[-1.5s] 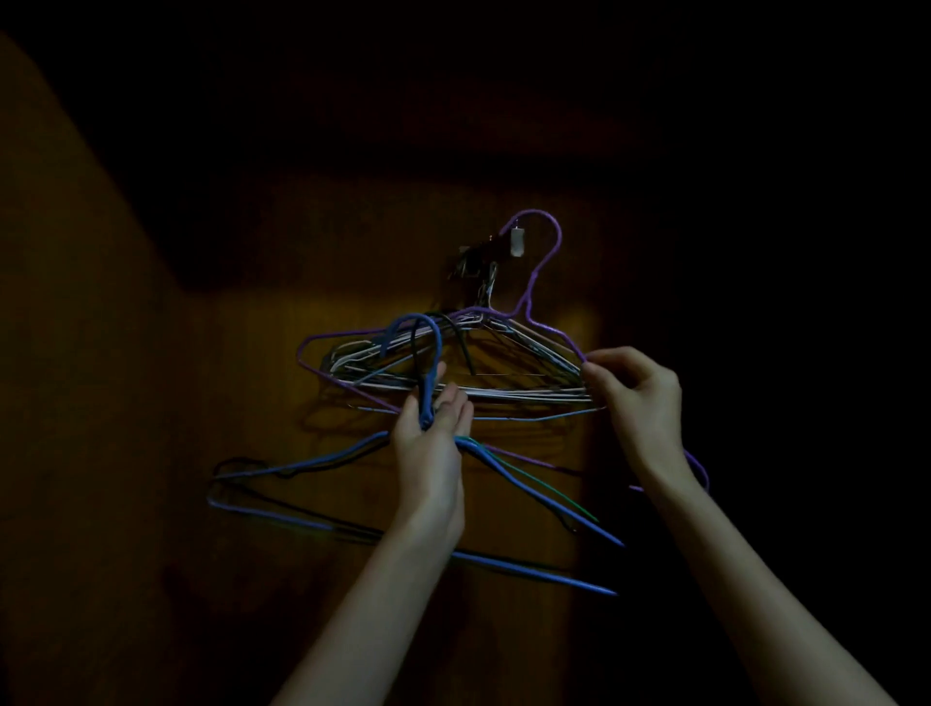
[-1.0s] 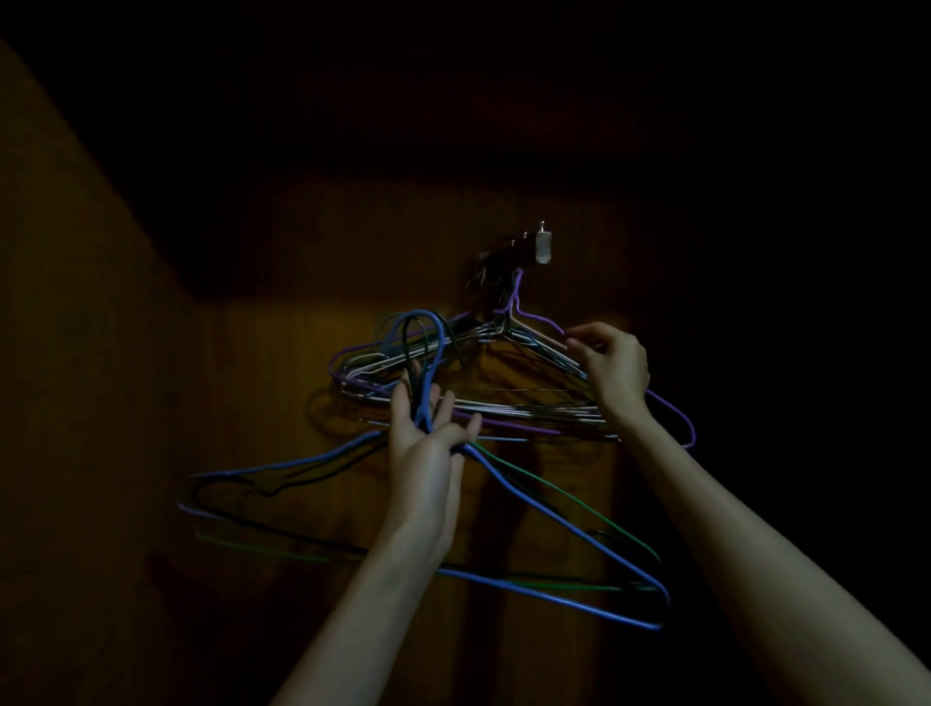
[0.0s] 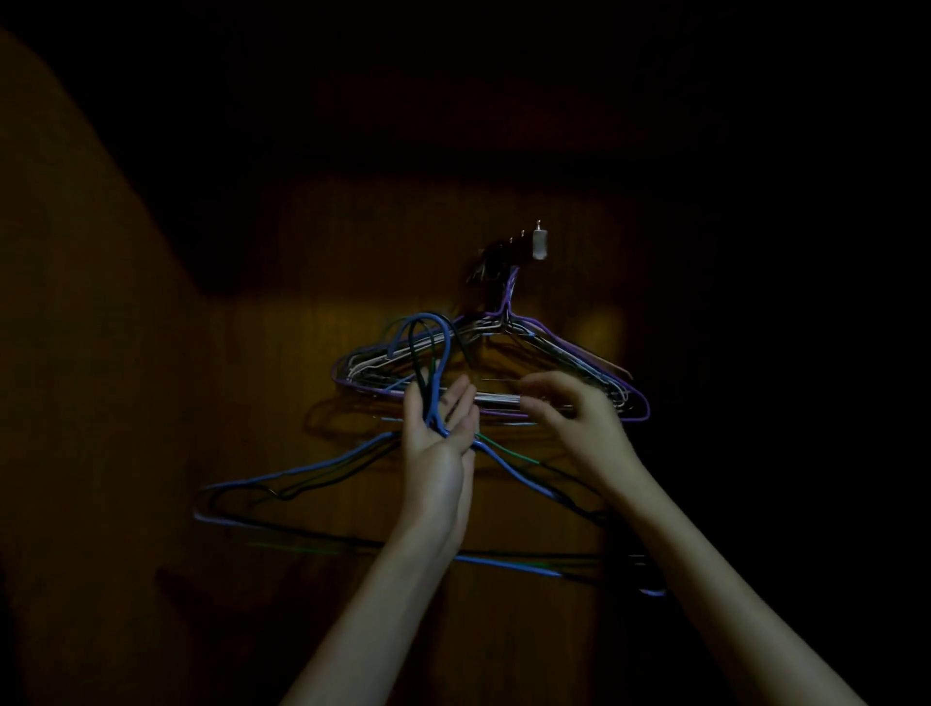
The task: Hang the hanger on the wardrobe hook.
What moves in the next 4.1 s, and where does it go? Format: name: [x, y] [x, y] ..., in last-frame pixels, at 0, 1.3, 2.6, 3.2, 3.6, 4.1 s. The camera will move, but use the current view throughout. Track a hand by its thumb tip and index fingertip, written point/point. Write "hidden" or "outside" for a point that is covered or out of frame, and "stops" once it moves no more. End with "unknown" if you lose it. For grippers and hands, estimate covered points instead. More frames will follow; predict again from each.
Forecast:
thin green hanger: [432, 499] [504, 501] [509, 368] [494, 373] stops
dark notched hanger: [429, 495] [422, 537] [414, 465] [418, 481] [417, 504] [436, 495]
blue hanger: [433, 495] [425, 541] [418, 466] [419, 482] [413, 507] [407, 526]
left hand: [469, 424]/[425, 365] [448, 440]/[439, 393] [426, 379]/[427, 342] [436, 396]/[436, 358] [433, 416]/[433, 374] [428, 427]/[415, 385]
right hand: [518, 400]/[511, 384] [567, 464]/[563, 458] [568, 340]/[556, 334] [535, 375]/[534, 366] [481, 455]/[471, 450] [508, 441]/[501, 442]

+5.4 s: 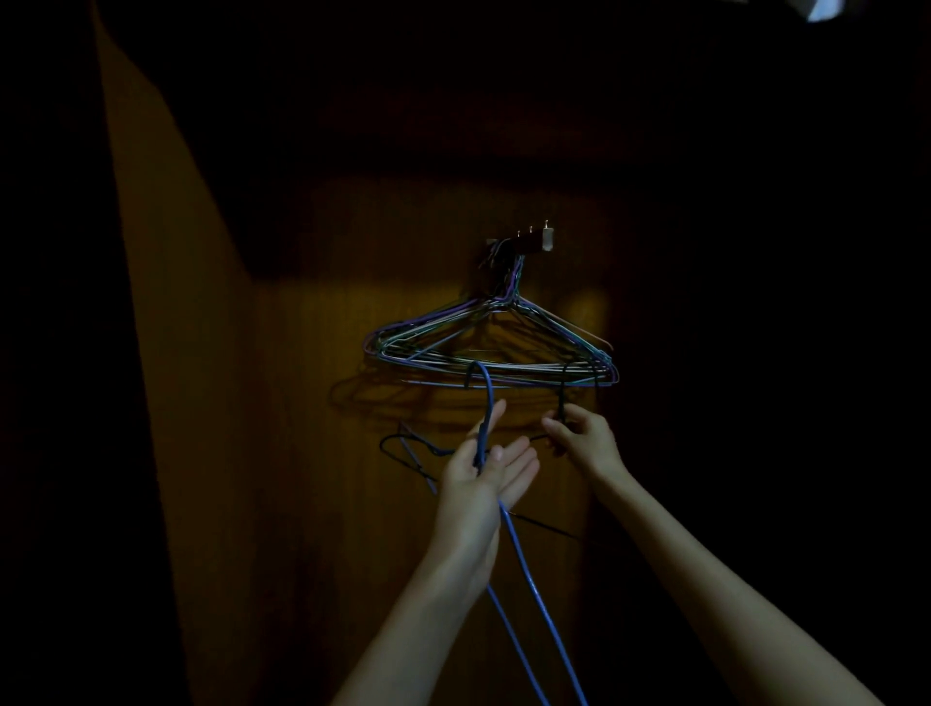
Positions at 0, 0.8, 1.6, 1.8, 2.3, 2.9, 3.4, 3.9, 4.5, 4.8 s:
dark notched hanger: [538, 480] [557, 505] [532, 461] [533, 453] [554, 385] [523, 328] [516, 340] stops
blue hanger: [487, 539] [467, 559] [498, 515] [505, 493] [505, 435] [478, 406] [479, 406] [474, 415] [523, 390] [549, 348]
left hand: [502, 443]/[512, 403] [488, 460]/[489, 418] [531, 441]/[515, 400] [537, 427]/[517, 388] [520, 355]/[517, 338] [480, 324]/[499, 310] [483, 323]/[499, 308] [472, 330]/[486, 316] [491, 343]/[486, 315] [492, 336]/[484, 302]
right hand: [542, 419]/[542, 420] [560, 454]/[549, 444] [532, 405]/[535, 408] [542, 403]/[542, 401] [576, 359]/[570, 348] [548, 296]/[544, 292] [538, 320]/[531, 313] [545, 357]/[538, 352] [581, 383]/[580, 377] [607, 338]/[605, 335]

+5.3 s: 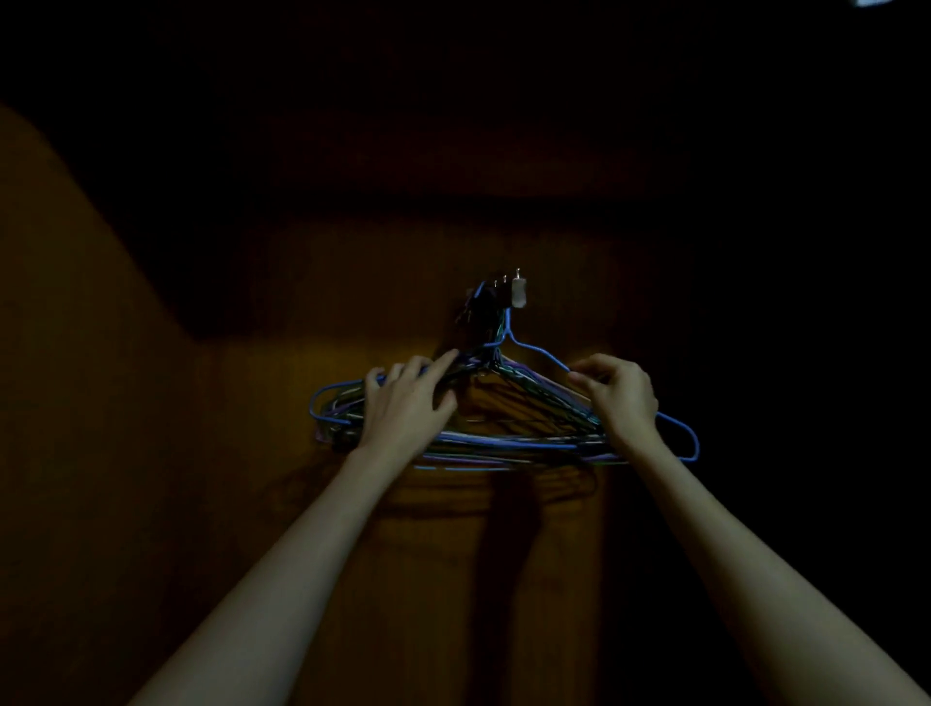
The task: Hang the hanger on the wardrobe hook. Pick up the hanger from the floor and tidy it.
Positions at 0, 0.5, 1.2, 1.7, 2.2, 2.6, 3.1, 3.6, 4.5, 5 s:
blue hanger: [505, 396] [488, 415] [452, 421] [452, 421] hidden hidden hidden hidden hidden hidden
left hand: [451, 384]/[452, 342] [435, 414]/[435, 366] [641, 581]/[652, 520] unknown
right hand: [569, 370]/[566, 368] [546, 394]/[546, 393] [856, 661]/[865, 574] unknown

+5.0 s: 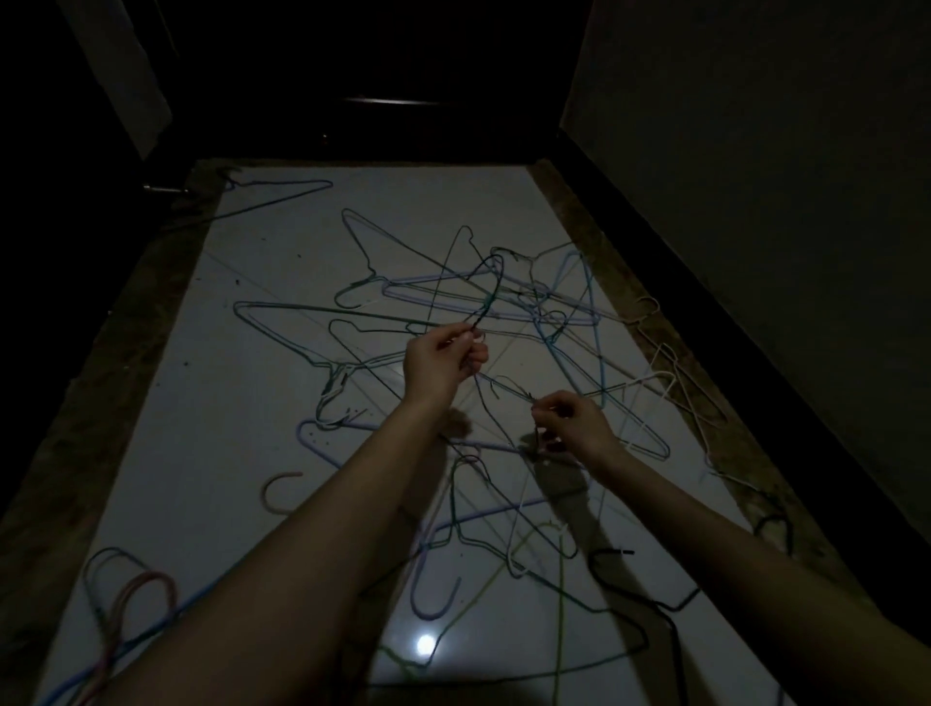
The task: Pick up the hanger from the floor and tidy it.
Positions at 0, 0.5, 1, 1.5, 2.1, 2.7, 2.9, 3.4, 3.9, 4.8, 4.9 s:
dark green wire hanger: [454, 415] [450, 424] [451, 430] [448, 431] [483, 443] [430, 473] [395, 483] [363, 490] [335, 467] [348, 489] [352, 486]
white wire hanger: [579, 437] [576, 430] [628, 435] [641, 450] [529, 454] [434, 486] [394, 497] [355, 507] [335, 489] [341, 510] [347, 506]
dark green wire hanger: [463, 611] [463, 611] [463, 611] [463, 611] [463, 611] [463, 611] [463, 611] [447, 581] [533, 449] [565, 401] [568, 398]
lime green hanger: [506, 633] [506, 633] [506, 633] [506, 633] [506, 633] [506, 633] [506, 633] [506, 633] [539, 599] [505, 532] [505, 534]
dark green wire hanger: hidden hidden hidden hidden hidden hidden hidden hidden [389, 683] [416, 526] [418, 523]
left hand: [465, 340]/[472, 332] [468, 365]/[474, 356] [476, 364]/[483, 358] [474, 361]/[483, 352] [478, 361]/[485, 345] [432, 379]/[440, 361] [398, 392]/[408, 375] [375, 392]/[387, 375] [382, 355]/[394, 340] [372, 369]/[374, 356] [380, 375]/[380, 359]
right hand: [534, 410]/[533, 412] [526, 429]/[545, 401] [574, 418]/[584, 395] [612, 399]/[621, 372] [519, 381]/[522, 341] [438, 412]/[448, 385] [470, 477]/[462, 462] [455, 502]/[453, 498] [548, 369]/[542, 364] [603, 295]/[592, 301] [603, 290]/[593, 294]

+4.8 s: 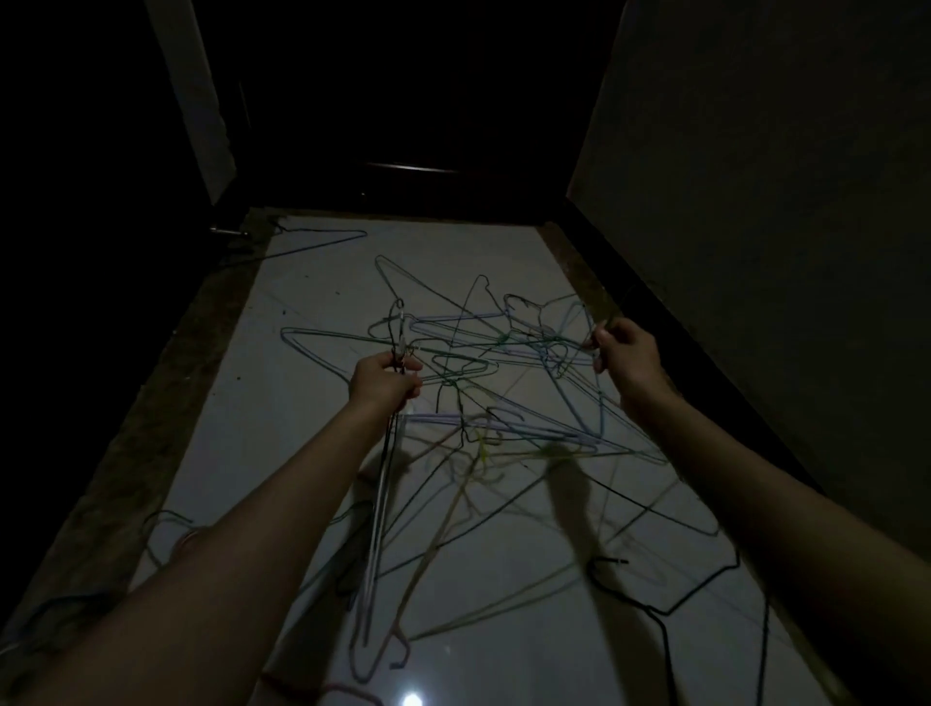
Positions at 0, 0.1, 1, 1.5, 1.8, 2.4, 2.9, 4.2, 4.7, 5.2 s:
dark green wire hanger: [388, 480] [392, 478] [415, 506] [419, 507] [404, 487] [391, 472] [425, 450] [400, 470] [377, 470] [381, 457]
white wire hanger: [391, 488] [395, 486] [419, 510] [423, 511] [410, 494] [399, 477] [432, 457] [407, 474] [382, 474] [378, 464]
dark green wire hanger: [570, 415] [573, 412] [570, 431] [560, 435] [571, 420] [626, 386] [603, 412] [411, 477] [386, 477] [385, 464]
lime green hanger: [516, 531] [516, 533] [507, 530] [515, 533] [504, 523] [498, 530] [487, 508] [487, 508] [488, 507] [501, 479]
dark green wire hanger: [451, 502] [453, 500] [457, 485] [469, 498] [468, 498] [457, 498] stops
left hand: [413, 383]/[417, 372] [420, 388]/[421, 374] [443, 411]/[440, 403] [444, 413]/[438, 393] [443, 387]/[432, 384] [440, 396]/[426, 390] [443, 355]/[436, 344] [427, 381]/[426, 369] [411, 387]/[411, 376] [409, 375]/[415, 363]
right hand: [602, 332]/[593, 336] [602, 328]/[594, 331] [583, 346]/[577, 349] [569, 343]/[565, 354] [584, 326]/[584, 333] [641, 306]/[637, 304] [574, 314]/[573, 312] [488, 461]/[487, 443] [481, 452]/[486, 451] [513, 434]/[513, 440]

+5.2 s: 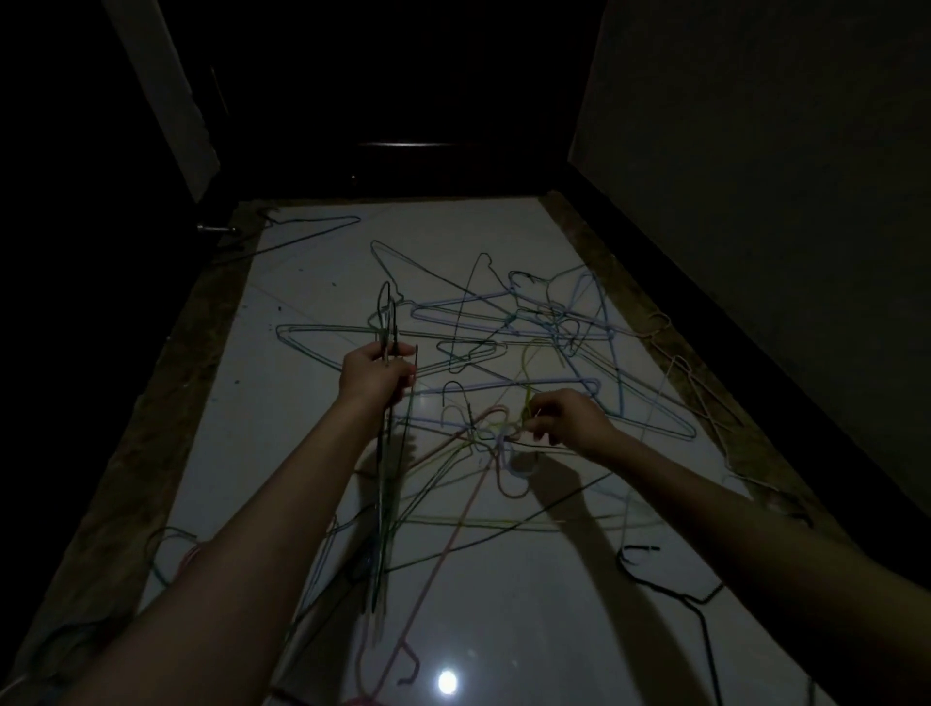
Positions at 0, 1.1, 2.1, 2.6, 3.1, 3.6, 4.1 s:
dark green wire hanger: [386, 459] [434, 461] [434, 487] [422, 462] [391, 456] [371, 455] [368, 446]
white wire hanger: [383, 466] [440, 465] [438, 491] [425, 469] [396, 462] [374, 460] [367, 453]
dark green wire hanger: [390, 466] [459, 460] [444, 491] [430, 469] [400, 461] [378, 460] [376, 453]
lime green hanger: [516, 473] [485, 430] [464, 471] [428, 477] [402, 464] [375, 461] [371, 460]
lavender hanger: [492, 410] [492, 410] [492, 410] [492, 410] [492, 410] [490, 401] [503, 374]
left hand: [409, 368]/[414, 354] [443, 352]/[441, 327] [442, 394]/[442, 372] [430, 362]/[435, 354] [409, 362]/[419, 356] [393, 358]/[405, 352] [383, 338]/[397, 332]
right hand: [526, 422]/[527, 428] [455, 326]/[445, 328] [444, 395]/[445, 391] [479, 383]/[474, 377] [508, 431]/[499, 413] [495, 415]/[484, 406] [530, 382]/[521, 376]

